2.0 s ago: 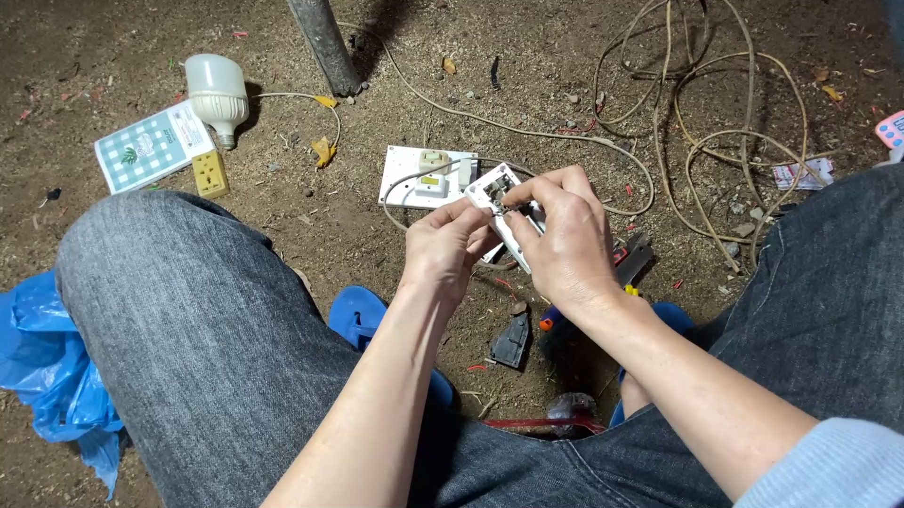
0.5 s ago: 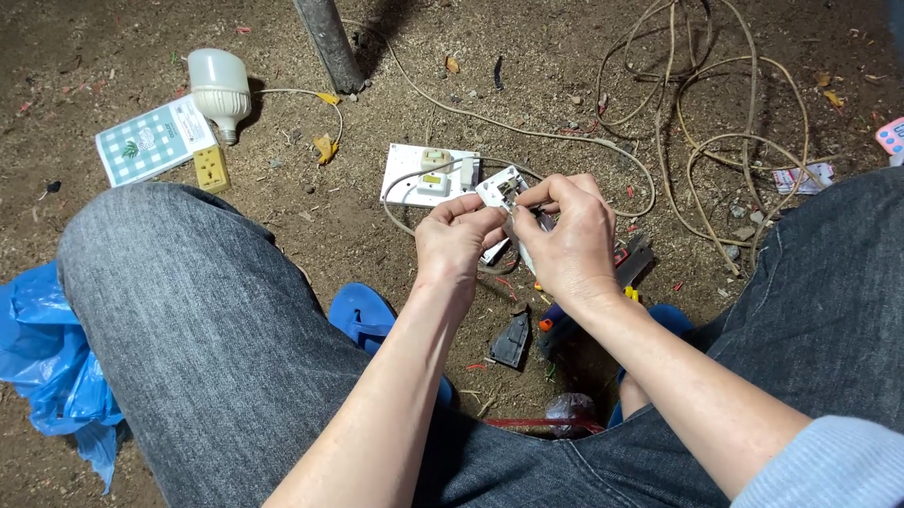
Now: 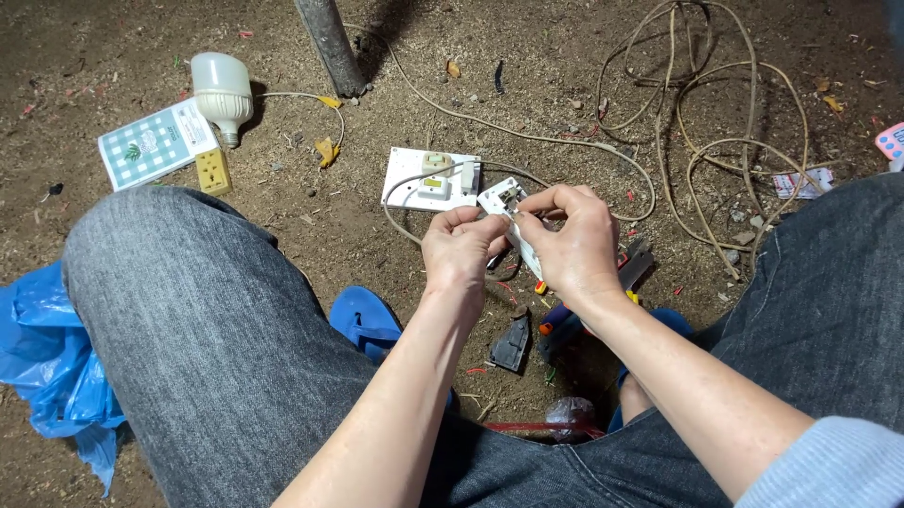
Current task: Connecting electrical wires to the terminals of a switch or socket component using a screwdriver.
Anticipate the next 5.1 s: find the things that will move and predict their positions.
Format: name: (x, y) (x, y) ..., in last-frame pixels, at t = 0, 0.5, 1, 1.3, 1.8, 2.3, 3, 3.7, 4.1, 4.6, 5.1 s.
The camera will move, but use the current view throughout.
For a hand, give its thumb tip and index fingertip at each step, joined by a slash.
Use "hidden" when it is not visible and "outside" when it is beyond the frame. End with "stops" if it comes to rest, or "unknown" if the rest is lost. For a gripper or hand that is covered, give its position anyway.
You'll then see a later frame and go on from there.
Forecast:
white socket block with exposed metal terminals: (513, 219) (512, 212) (511, 214) (512, 212) (520, 223) (523, 226) (525, 229) (529, 222) (542, 224) (549, 225) (545, 234)
left hand: (505, 219)/(475, 213) (502, 222)/(472, 207) (505, 224)/(476, 208) (507, 225)/(478, 208) (503, 222)/(468, 209) (506, 219)/(475, 209) (505, 234)/(507, 222) (526, 223)/(519, 208) (520, 222)/(528, 208) (518, 230)/(528, 209) (531, 223)/(534, 219)
right hand: (523, 224)/(523, 213) (527, 220)/(530, 215) (529, 221)/(529, 209) (530, 220)/(531, 212) (527, 209)/(530, 205) (524, 220)/(543, 208) (534, 218)/(538, 215) (536, 204)/(533, 216) (550, 208)/(535, 213) (558, 203)/(541, 215) (552, 219)/(533, 218)

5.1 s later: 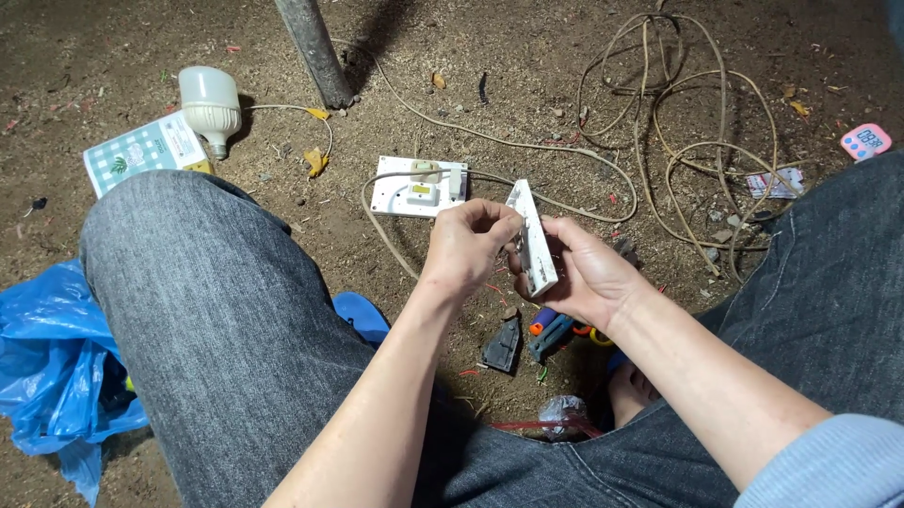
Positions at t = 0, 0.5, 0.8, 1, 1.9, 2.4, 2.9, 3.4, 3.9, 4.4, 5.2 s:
white socket block with exposed metal terminals: (531, 238) (526, 245) (527, 244) (526, 240) (514, 240) (510, 232) stops
left hand: (518, 228)/(520, 224) (517, 231)/(511, 233) (514, 232)/(506, 229) (516, 232)/(507, 228) (507, 234)/(498, 234) (499, 225)/(487, 227) (500, 227)/(491, 227) (489, 231)/(487, 231) stops
right hand: (537, 224)/(519, 224) (533, 230)/(519, 237) (531, 226)/(523, 239) (535, 220)/(530, 235) (505, 233)/(525, 225) (524, 223)/(531, 210) (520, 228)/(530, 208) (516, 238)/(523, 210) (513, 236)/(525, 207) (516, 234)/(526, 204) (523, 231)/(524, 204)

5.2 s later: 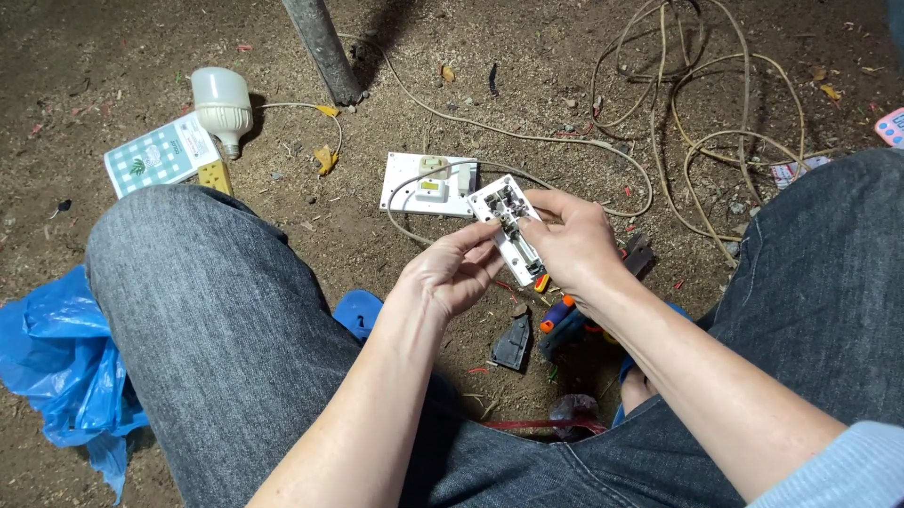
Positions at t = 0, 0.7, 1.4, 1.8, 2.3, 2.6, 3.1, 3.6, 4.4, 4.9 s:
left hand: (494, 228)/(487, 226) (492, 223)/(486, 224) (502, 225)/(486, 226) (507, 234)/(490, 229) (498, 228)/(484, 226) (496, 224)/(487, 222) (481, 216)/(477, 213) (482, 213)/(478, 214) (482, 215)/(475, 213) (487, 223)/(477, 223)
right hand: (526, 227)/(528, 198) (528, 216)/(542, 204) (516, 218)/(534, 206) (517, 223)/(537, 207) (531, 225)/(529, 204) (531, 224)/(530, 192) (521, 213)/(525, 176) (515, 212)/(526, 190) (527, 212)/(537, 192) (518, 220)/(523, 197)

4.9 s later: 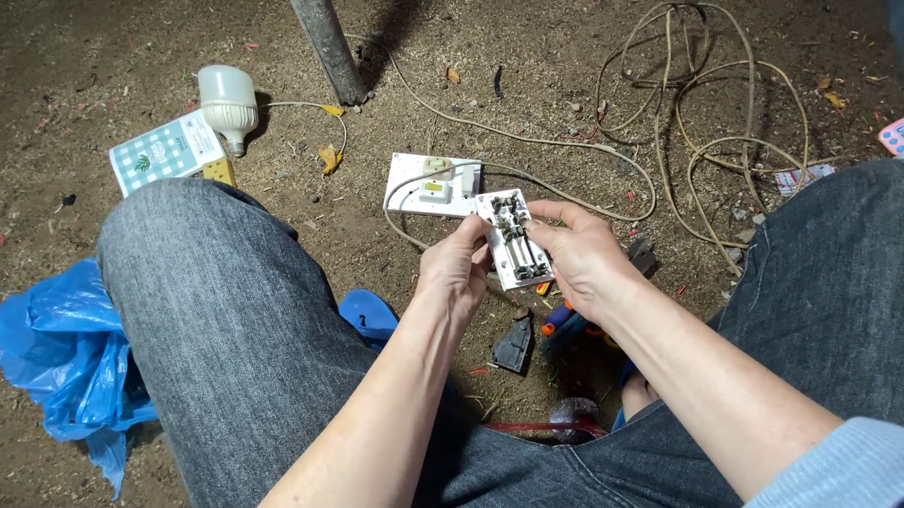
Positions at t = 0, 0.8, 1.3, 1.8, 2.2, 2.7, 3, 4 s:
white socket block with exposed metal terminals: (514, 240) (517, 246) (474, 236) (502, 250) (520, 208) (525, 212) (519, 217) (516, 210)
left hand: (492, 227)/(482, 227) (495, 236)/(482, 236) (452, 225)/(434, 225) (489, 234)/(470, 234) (498, 200)/(480, 194) (505, 208)/(489, 193) (505, 214)/(491, 203) (504, 222)/(482, 213)
right hand: (523, 225)/(528, 202) (529, 236)/(532, 212) (538, 234)/(537, 221) (522, 222)/(522, 221) (548, 186)/(547, 173) (529, 193)/(550, 185) (530, 205)/(546, 191) (517, 234)/(532, 193)

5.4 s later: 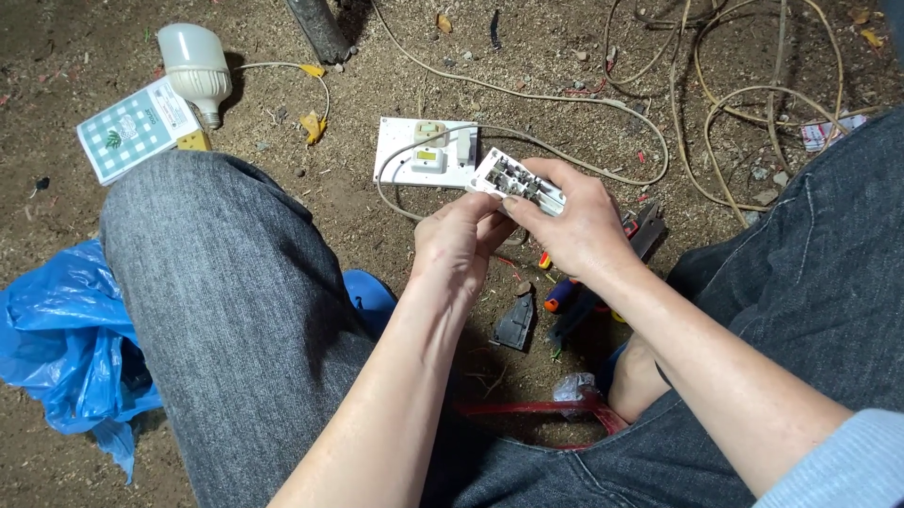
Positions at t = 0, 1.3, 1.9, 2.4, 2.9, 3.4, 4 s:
right hand: (517, 208)/(525, 167) (531, 212)/(529, 168) (556, 176)/(586, 182) (519, 186)/(533, 206) (511, 195)/(523, 207) (500, 204)/(524, 218) (500, 210)/(521, 214)

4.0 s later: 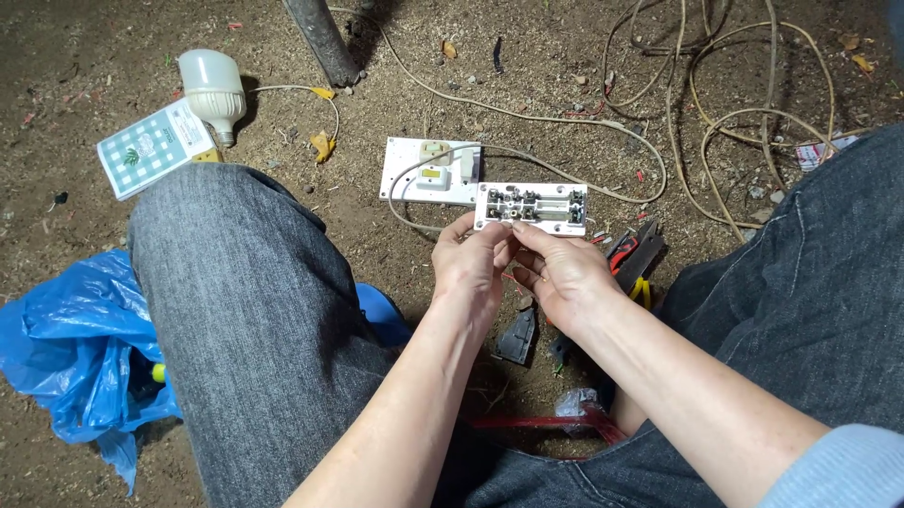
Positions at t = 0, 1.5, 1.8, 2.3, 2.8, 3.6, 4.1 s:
left hand: (506, 230)/(479, 220) (501, 198)/(499, 208) (503, 201)/(498, 210) (500, 201)/(495, 215) (502, 208)/(499, 219) (505, 209)/(499, 219) (495, 211)/(494, 214)
right hand: (503, 224)/(524, 228) (527, 218)/(532, 231) stops

